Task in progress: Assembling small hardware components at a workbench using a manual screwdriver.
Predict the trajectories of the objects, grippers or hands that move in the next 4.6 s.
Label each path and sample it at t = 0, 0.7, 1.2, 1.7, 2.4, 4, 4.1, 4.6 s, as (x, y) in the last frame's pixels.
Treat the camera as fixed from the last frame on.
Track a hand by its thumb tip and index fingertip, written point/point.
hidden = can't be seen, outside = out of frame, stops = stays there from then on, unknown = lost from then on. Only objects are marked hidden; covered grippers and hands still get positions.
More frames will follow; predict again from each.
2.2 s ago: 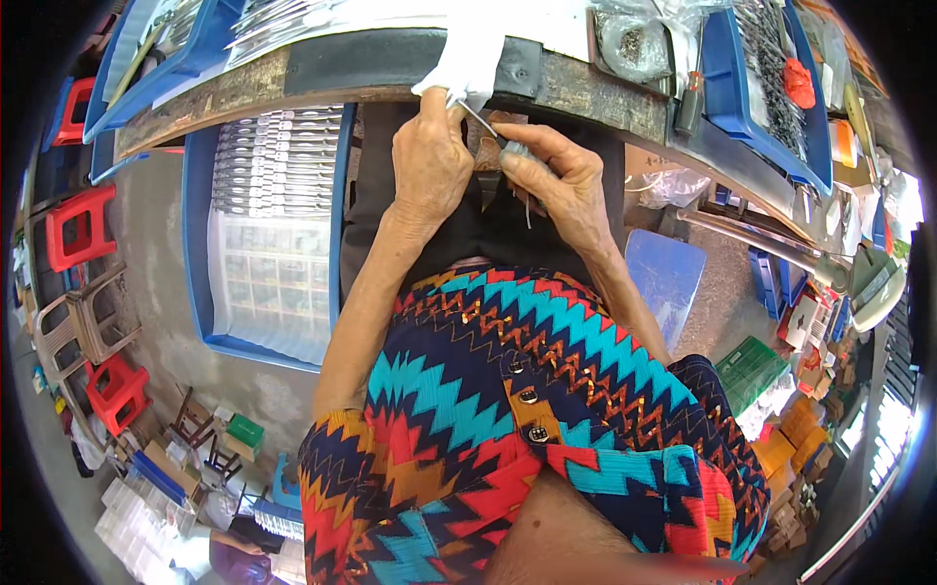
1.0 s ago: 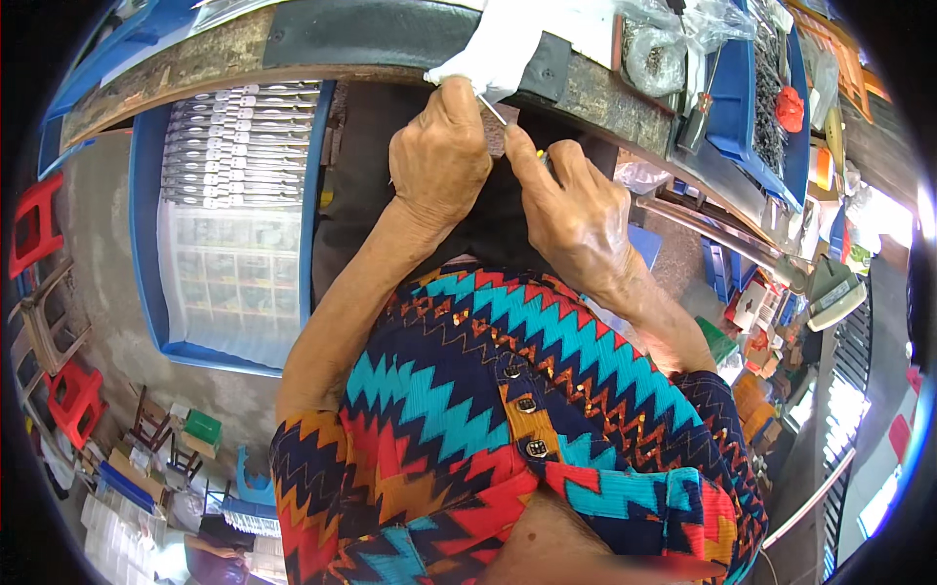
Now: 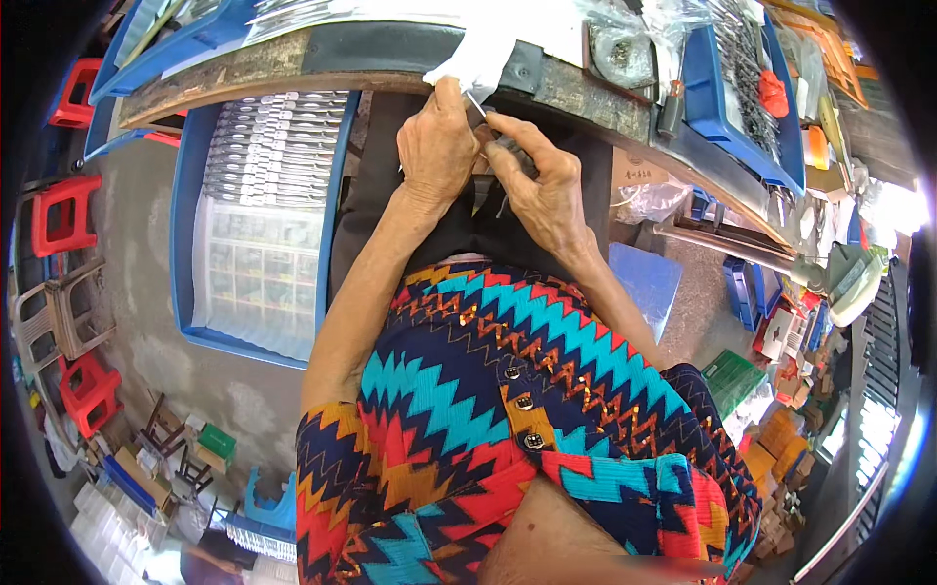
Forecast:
screwdriver with gray wrapped handle: (505, 143) (521, 158) (523, 166) (499, 171) (484, 164) (449, 173) (448, 178) (449, 181)
silver drawing compass: hidden hidden (464, 93) (396, 142) (439, 168) hidden (270, 230) (307, 219)
left hand: (474, 117)/(455, 98) (470, 107)/(462, 104) (467, 100)/(456, 97) (404, 101)/(419, 106) (439, 131)/(442, 132) (299, 216)/(299, 229) (279, 226)/(282, 237) (300, 217)/(304, 231)
right hand: (495, 151)/(496, 121) (524, 139)/(499, 124) (534, 158)/(502, 148) (493, 176)/(481, 183) (455, 190)/(465, 180) (420, 198)/(427, 191) (422, 201)/(428, 194) (425, 206)/(431, 199)

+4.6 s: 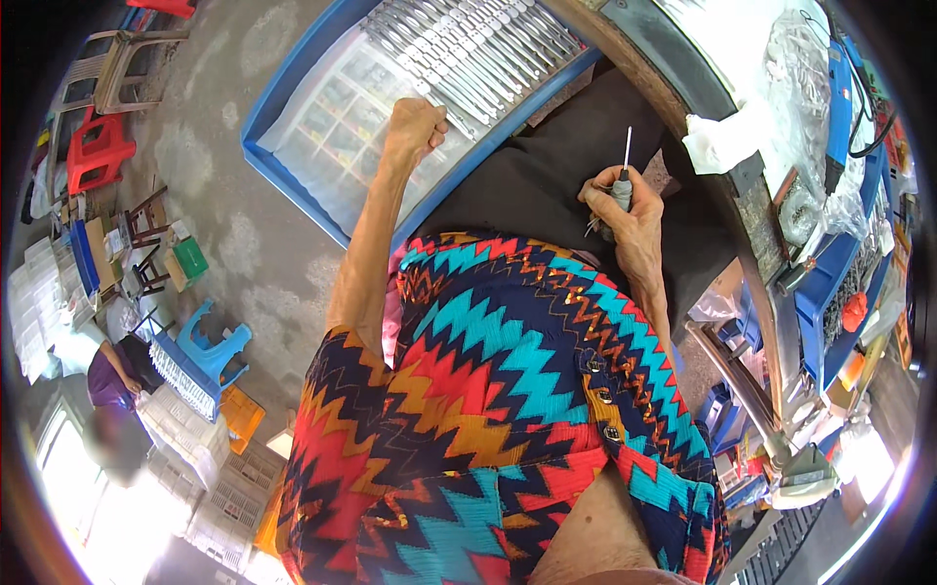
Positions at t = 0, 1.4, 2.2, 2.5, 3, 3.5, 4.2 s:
left hand: (443, 109)/(438, 123) (441, 112)/(443, 130) (441, 108)/(443, 128) (440, 107)/(438, 123) (428, 100)/(425, 110) (424, 90)/(407, 95) (421, 92)/(405, 91)

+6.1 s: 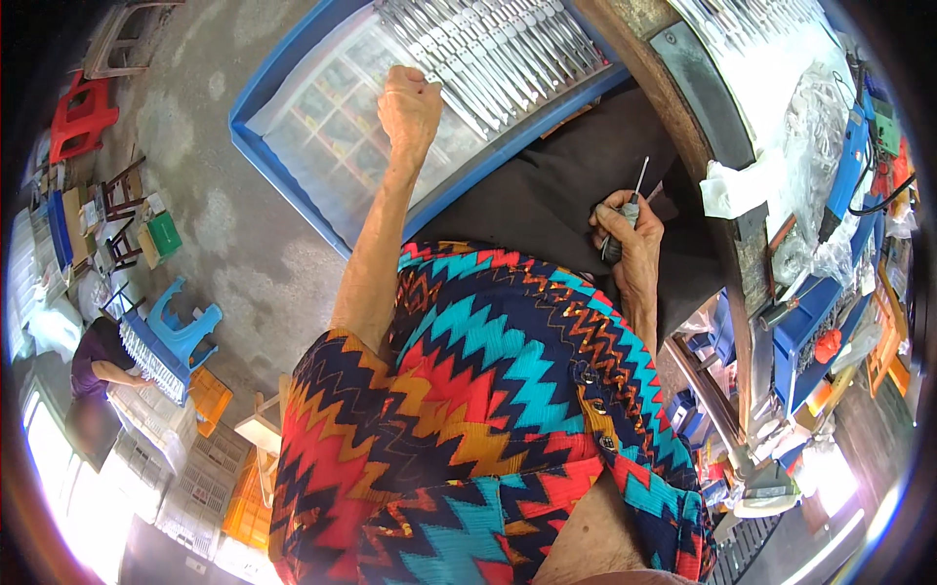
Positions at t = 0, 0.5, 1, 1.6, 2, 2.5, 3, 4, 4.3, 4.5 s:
screwdriver with gray wrapped handle: (630, 211) (628, 212) (623, 217) (606, 229) (604, 226) (602, 232) (612, 251) (640, 280) (683, 289) (698, 274)
silver drawing compass: (452, 104) (455, 105) (477, 107) stops
left hand: (432, 86)/(415, 79) (434, 90)/(423, 82) (438, 96)/(424, 90) (693, 12)/(702, 10) (711, 22)/(733, 22) (715, 8)/(748, 17) (737, 32)/(769, 43) (698, 194)/(695, 196) stops
right hand: (604, 209)/(606, 205) (604, 210)/(606, 205) (598, 218)/(603, 213) (585, 233)/(586, 231) (583, 228)/(582, 227) (584, 236)/(585, 233) (596, 255)/(602, 247) (634, 286)/(642, 264) (669, 297)/(680, 270) (685, 283)/(702, 258)

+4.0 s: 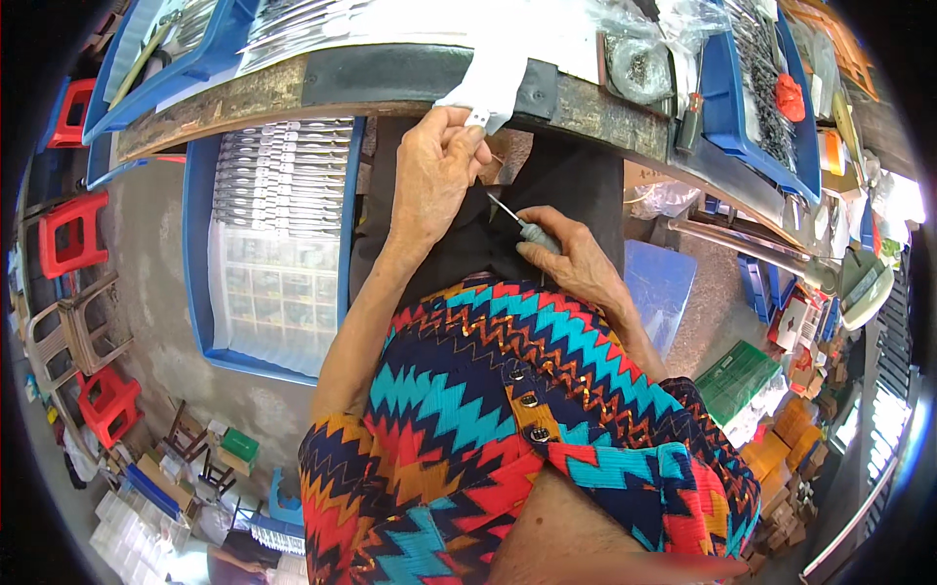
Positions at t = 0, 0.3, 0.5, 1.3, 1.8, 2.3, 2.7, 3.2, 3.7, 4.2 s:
screwdriver with gray wrapped handle: (533, 233) (562, 208) (550, 188) (545, 176) (543, 172) (550, 179) (528, 168) (523, 168) (523, 169) (515, 159)
silver drawing compass: (473, 129) (475, 129) (474, 128) (483, 125) (490, 130) (491, 127) (471, 116) (470, 113) (475, 113) (480, 111)
left hand: (477, 130)/(484, 130) (478, 130)/(486, 136) (478, 126)/(485, 136) (483, 128)/(481, 130) (494, 142)/(483, 135) (498, 141)/(482, 133) (477, 127)/(462, 119) (473, 118)/(465, 113) (482, 120)/(469, 113) (488, 129)/(466, 121)
right hand: (527, 244)/(525, 217) (552, 229)/(546, 195) (543, 209)/(542, 170) (538, 197)/(535, 157) (552, 204)/(533, 154) (547, 189)/(536, 153) (530, 169)/(513, 156) (522, 177)/(508, 158) (514, 185)/(514, 156) (522, 185)/(515, 140)

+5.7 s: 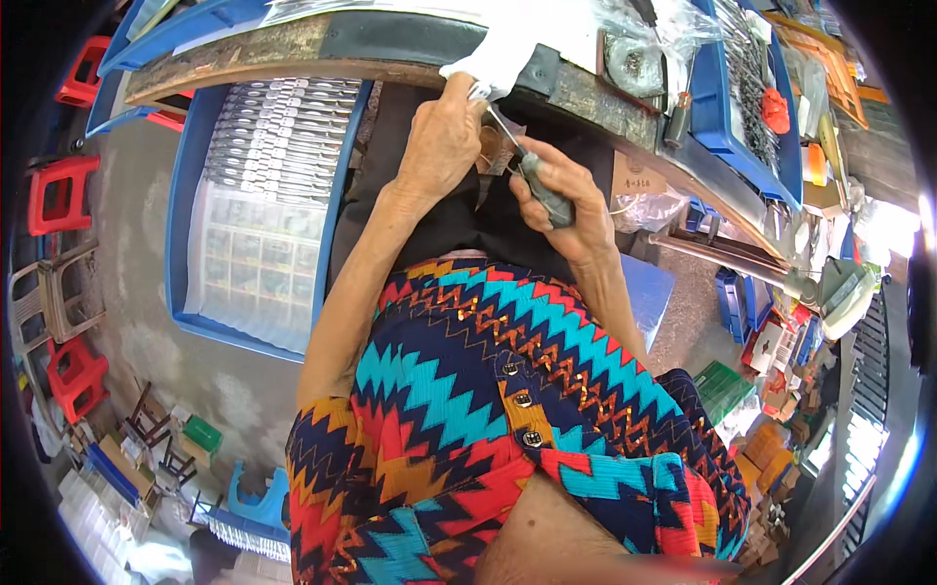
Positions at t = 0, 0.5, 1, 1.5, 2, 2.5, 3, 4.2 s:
screwdriver with gray wrapped handle: (531, 165) (505, 171) (473, 180) (475, 181) (474, 188) (471, 192) (459, 194) (458, 197)
silver drawing compass: (477, 94) (416, 172) (439, 184) (436, 190) (434, 200) (428, 203) (277, 202) (242, 203)
left hand: (479, 106)/(472, 95) (429, 140)/(434, 139) (437, 153)/(435, 152) (444, 192)/(441, 204) (439, 201)/(438, 214) (425, 191)/(425, 193) (265, 210)/(253, 208) (244, 201)/(237, 205)
right hand: (549, 166)/(517, 145) (491, 187)/(488, 176) (452, 202)/(457, 185) (455, 202)/(458, 185) (452, 211)/(458, 193) (453, 212)/(456, 199) (446, 211)/(447, 204) (446, 214)/(445, 207)

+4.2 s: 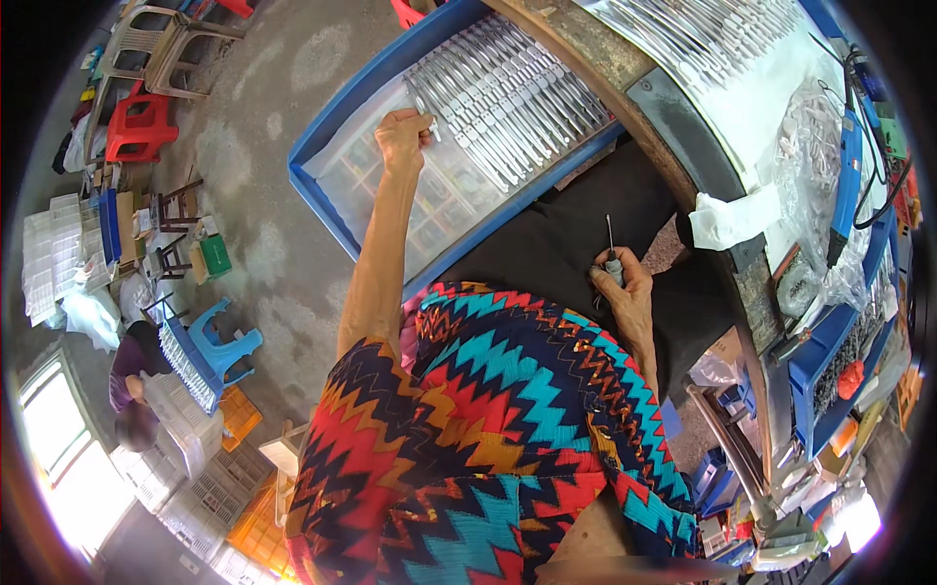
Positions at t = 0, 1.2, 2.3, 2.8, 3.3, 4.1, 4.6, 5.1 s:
left hand: (430, 115)/(421, 113) (431, 113)/(421, 111) (434, 110)/(422, 110) (435, 118)/(423, 112) (432, 123)/(422, 112) (439, 124)/(422, 97) (441, 123)/(428, 91) (425, 120)/(409, 92)

